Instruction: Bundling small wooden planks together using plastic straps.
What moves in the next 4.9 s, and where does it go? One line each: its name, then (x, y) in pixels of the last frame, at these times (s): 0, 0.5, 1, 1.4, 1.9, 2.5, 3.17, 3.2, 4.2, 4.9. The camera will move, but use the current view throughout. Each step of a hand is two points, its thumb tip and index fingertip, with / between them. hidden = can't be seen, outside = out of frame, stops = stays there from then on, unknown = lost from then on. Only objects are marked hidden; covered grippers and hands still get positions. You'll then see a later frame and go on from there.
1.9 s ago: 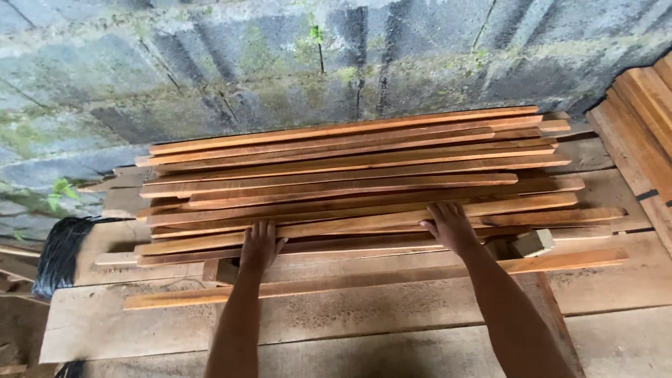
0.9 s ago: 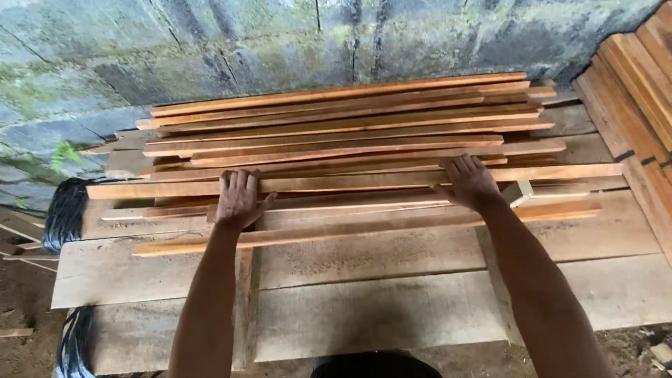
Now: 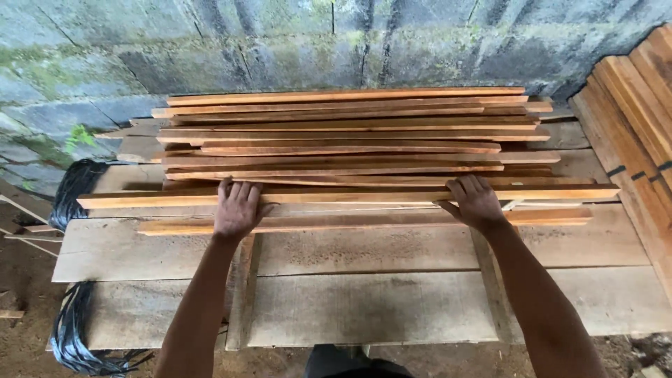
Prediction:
long orange-brown wooden plank: (352, 194) (354, 188) (359, 209) (358, 204) (351, 212) (345, 210) stops
left hand: (275, 205)/(257, 184) (279, 203)/(254, 185) (282, 217)/(267, 203) (285, 214)/(270, 197) (341, 227)/(324, 210) (338, 191)/(328, 196) (329, 195)/(323, 196) (330, 196)/(323, 197) (284, 196)/(277, 198) (277, 193)/(276, 193)
right hand: (437, 203)/(449, 183) (437, 200)/(452, 172) (430, 213)/(444, 194) (421, 209)/(439, 193) (385, 227)/(404, 216) (380, 215)/(396, 206) (386, 198)/(405, 213) (387, 197)/(404, 212) (392, 191)/(408, 200) (393, 196)/(397, 198)

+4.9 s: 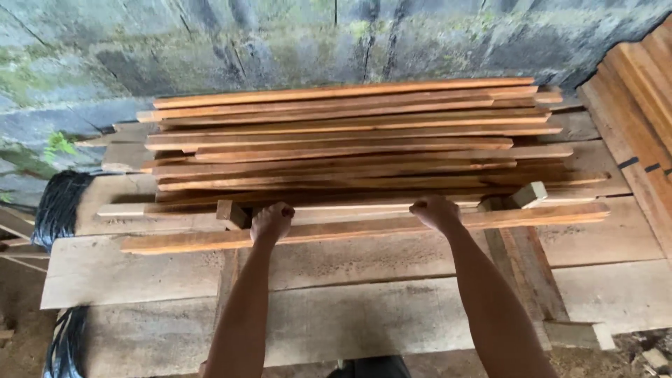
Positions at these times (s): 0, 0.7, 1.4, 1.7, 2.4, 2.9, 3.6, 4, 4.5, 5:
shorter reddish wooden plank: (355, 148) (355, 148) (355, 148) (355, 148) (351, 154) (353, 158) (357, 160) (362, 165) (365, 192) (370, 248)
left hand: (290, 211)/(289, 210) (287, 210)/(290, 208) (274, 179)/(270, 157) (278, 179)/(274, 157) (277, 166)/(270, 152) (279, 167)/(270, 151) (270, 162)/(271, 144) (285, 173)/(270, 154) (287, 205)/(259, 186) (303, 267)/(271, 241)
right hand: (412, 208)/(415, 209) (412, 206)/(415, 205) (423, 172)/(443, 142) (417, 160)/(433, 132) (407, 158)/(414, 140) (406, 162)/(416, 140) (428, 167)/(429, 150) (426, 176)/(436, 152) (434, 202)/(453, 186) (434, 255)/(447, 235)

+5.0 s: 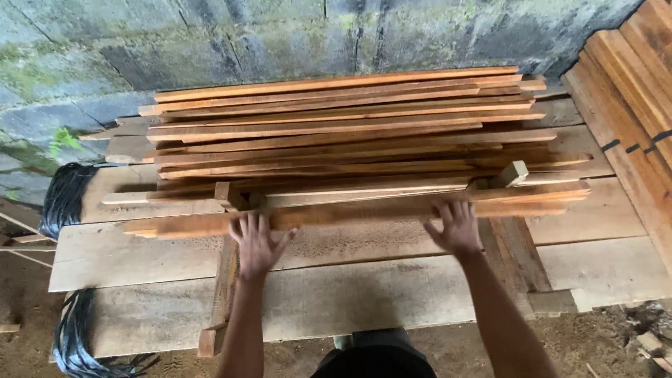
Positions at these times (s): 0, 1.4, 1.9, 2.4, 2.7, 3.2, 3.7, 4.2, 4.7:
left hand: (295, 232)/(264, 207) (279, 237)/(274, 227) (315, 224)/(297, 198) (315, 225)/(292, 217) (315, 225)/(292, 219) (314, 226)/(293, 221) (316, 224)/(294, 218) (315, 210)/(299, 209) (312, 205)/(298, 205)
right hand: (422, 221)/(434, 201) (423, 226)/(422, 216) (399, 214)/(413, 185) (397, 220)/(410, 207) (395, 218)/(407, 205) (395, 221)/(406, 201) (396, 219)/(408, 201) (396, 199)/(405, 202) (402, 190)/(406, 189)

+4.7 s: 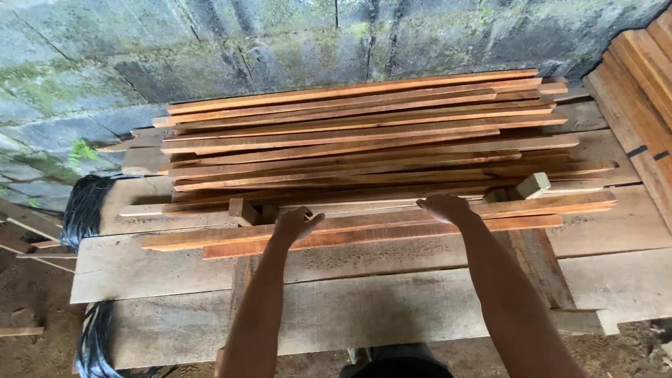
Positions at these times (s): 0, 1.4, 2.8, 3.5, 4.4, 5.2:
long brown wooden plank: (364, 131) (366, 116) (378, 149) (380, 197) (381, 236) (376, 236)
left hand: (324, 217)/(310, 216) (298, 145)/(295, 129) (286, 163)/(280, 156) (294, 214)/(274, 188) (298, 248)/(277, 231) (298, 251)/(285, 226)
right hand: (417, 200)/(421, 199) (419, 135)/(424, 117) (456, 148)/(458, 136) (455, 197)/(468, 175) (447, 233)/(453, 212) (443, 236)/(455, 211)

